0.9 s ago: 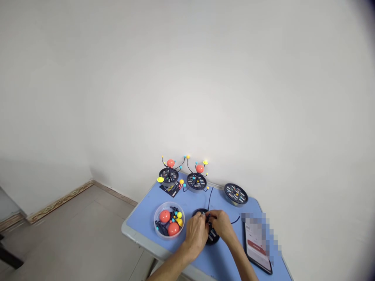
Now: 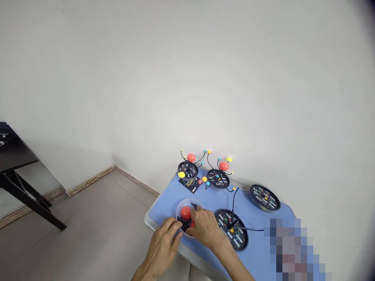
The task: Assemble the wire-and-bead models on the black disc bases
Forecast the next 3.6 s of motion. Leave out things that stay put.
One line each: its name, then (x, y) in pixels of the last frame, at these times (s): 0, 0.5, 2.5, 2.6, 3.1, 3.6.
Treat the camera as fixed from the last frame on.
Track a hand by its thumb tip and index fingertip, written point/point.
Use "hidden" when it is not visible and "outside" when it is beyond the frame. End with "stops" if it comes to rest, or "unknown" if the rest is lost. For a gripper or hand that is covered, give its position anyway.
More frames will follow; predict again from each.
thin bent black wire: hidden hidden (223, 250) (224, 250) (236, 264) (243, 268)
left hand: (180, 230)/(186, 224) (180, 229)/(187, 226) (183, 215)/(185, 224) (182, 216)/(186, 222) (184, 214)/(187, 220) (197, 216)/(195, 217)
right hand: (191, 227)/(190, 218) (197, 217)/(194, 222) (223, 249)/(215, 255) (224, 249)/(216, 258) (238, 265)/(228, 273) (242, 269)/(232, 274)

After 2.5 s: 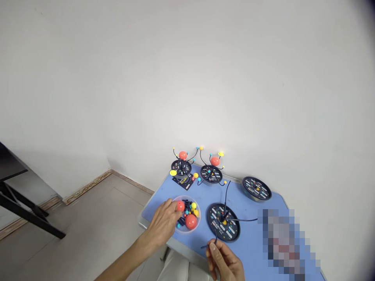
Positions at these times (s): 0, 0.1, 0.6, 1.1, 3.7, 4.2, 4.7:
thin bent black wire: (212, 243) (213, 242) (225, 254) (231, 257) (243, 267) (230, 264) outside
black rod with ring end: hidden hidden hidden hidden hidden (199, 241) outside
left hand: (175, 212)/(178, 221) (175, 214)/(180, 219) (177, 211)/(180, 217) (185, 212)/(185, 213) unknown
right hand: (211, 242)/(206, 248) (212, 241)/(207, 251) (225, 255)/(218, 264) (229, 258)/(222, 264) (243, 268)/(230, 261) (232, 266)/(223, 272) (226, 280)/outside

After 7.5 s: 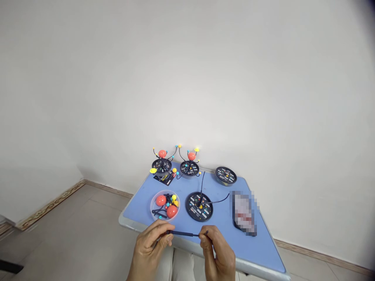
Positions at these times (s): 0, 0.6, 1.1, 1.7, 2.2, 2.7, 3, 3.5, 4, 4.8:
thin bent black wire: (202, 234) (199, 235) (208, 229) (224, 212) (216, 210) (213, 212) hidden hidden hidden (214, 217)
black rod with ring end: (182, 233) (182, 235) (191, 230) (206, 199) (207, 200) (206, 201) (205, 202) (204, 203) (204, 205) (206, 207)
left hand: (172, 232)/(177, 228) (173, 236)/(178, 233) (184, 225)/(187, 223) (201, 198)/(200, 192) (202, 193)/(206, 190) (204, 194)/(207, 195) (204, 195)/(207, 197) (202, 199)/(205, 202) (201, 201)/(203, 205) (200, 201)/(205, 201)
right hand: (204, 234)/(199, 241) (201, 234)/(197, 239) (205, 231)/(203, 232) (215, 207)/(214, 209) (210, 204)/(208, 205) (208, 205)/(206, 206) (208, 204)/(205, 207) (207, 208)/(204, 211) (206, 210)/(202, 213) (208, 212)/(210, 205)

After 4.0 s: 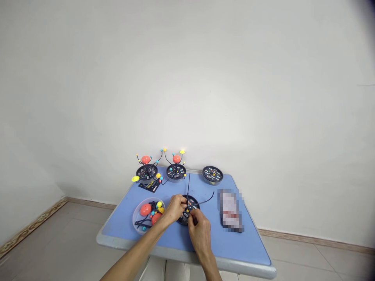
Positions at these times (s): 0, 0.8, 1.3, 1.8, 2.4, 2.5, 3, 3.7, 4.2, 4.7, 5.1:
black rod with ring end: hidden hidden hidden hidden hidden (145, 214) (158, 240) (168, 243) (170, 241) (171, 240) (168, 235)
left hand: (187, 206)/(189, 210) (187, 205)/(192, 204) (160, 205)/(167, 205) (134, 224)/(140, 227) (141, 214)/(140, 222) (140, 213)/(137, 223) (156, 242)/(153, 253) (144, 208)/(154, 207) (150, 209)/(154, 213) (144, 204)/(146, 209) (147, 201)/(146, 207)
right hand: (192, 214)/(188, 218) (193, 216)/(196, 208) (207, 237)/(216, 222) (182, 247)/(180, 243) (180, 248)/(176, 247) (179, 247)/(175, 247) (157, 241)/(155, 245) (170, 234)/(165, 246) (171, 232)/(167, 244) (172, 232)/(168, 244) (169, 228)/(165, 236)

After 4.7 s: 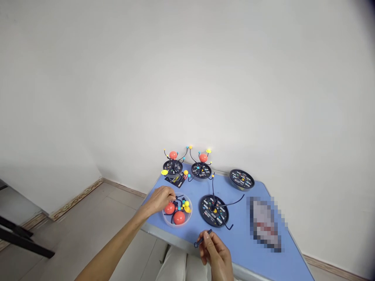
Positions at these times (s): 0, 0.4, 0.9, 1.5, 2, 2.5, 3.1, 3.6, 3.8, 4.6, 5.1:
black rod with ring end: (203, 238) (199, 233) (197, 226) (201, 233) (195, 240) (193, 255) (174, 234) (174, 231) (173, 237) (176, 238) (177, 233)
thin bent black wire: (179, 197) (176, 194) (185, 215) (185, 235) (181, 239) (187, 234) (204, 232) (199, 236) (199, 236) (207, 250) (207, 241)
left hand: (172, 197)/(174, 202) (177, 195)/(175, 200) (186, 214)/(189, 216) (186, 231)/(194, 228) (188, 244)/(192, 236) (182, 253)/(188, 249) (165, 232)/(171, 226) (165, 226)/(169, 225) (169, 228)/(172, 233) (171, 228)/(175, 229) (171, 229)/(176, 218)
right hand: (205, 231)/(199, 241) (201, 227)/(195, 233) (197, 222)/(190, 225) (204, 231)/(201, 229) (199, 238)/(197, 240) (196, 237)/(188, 238) (205, 226)/(203, 232) (204, 227)/(203, 225) (205, 227)/(203, 224) (206, 235)/(203, 231) (214, 246)/(208, 236)

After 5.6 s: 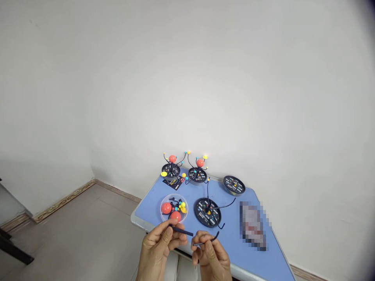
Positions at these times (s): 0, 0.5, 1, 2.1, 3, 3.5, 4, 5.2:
black rod with ring end: (182, 231) (187, 235) (187, 234) (191, 235) (198, 232) (208, 264) (207, 224) (209, 198)
thin bent black wire: (208, 241) (212, 240) (216, 240) (216, 237) (218, 229) (207, 237) (197, 207) (196, 194)
left hand: (173, 225)/(178, 221) (181, 233)/(182, 233) (182, 230)/(183, 230) (183, 232)/(186, 234) (194, 234)/(195, 233) (204, 236)/(206, 236) (201, 207)/(201, 215) (198, 191)/(198, 195)
right hand: (208, 239)/(201, 239) (213, 240)/(206, 239) (216, 239)/(209, 239) (213, 237)/(209, 234) (212, 232)/(208, 226) (209, 242)/(205, 255) (211, 228)/(206, 227) (213, 201)/(212, 201)

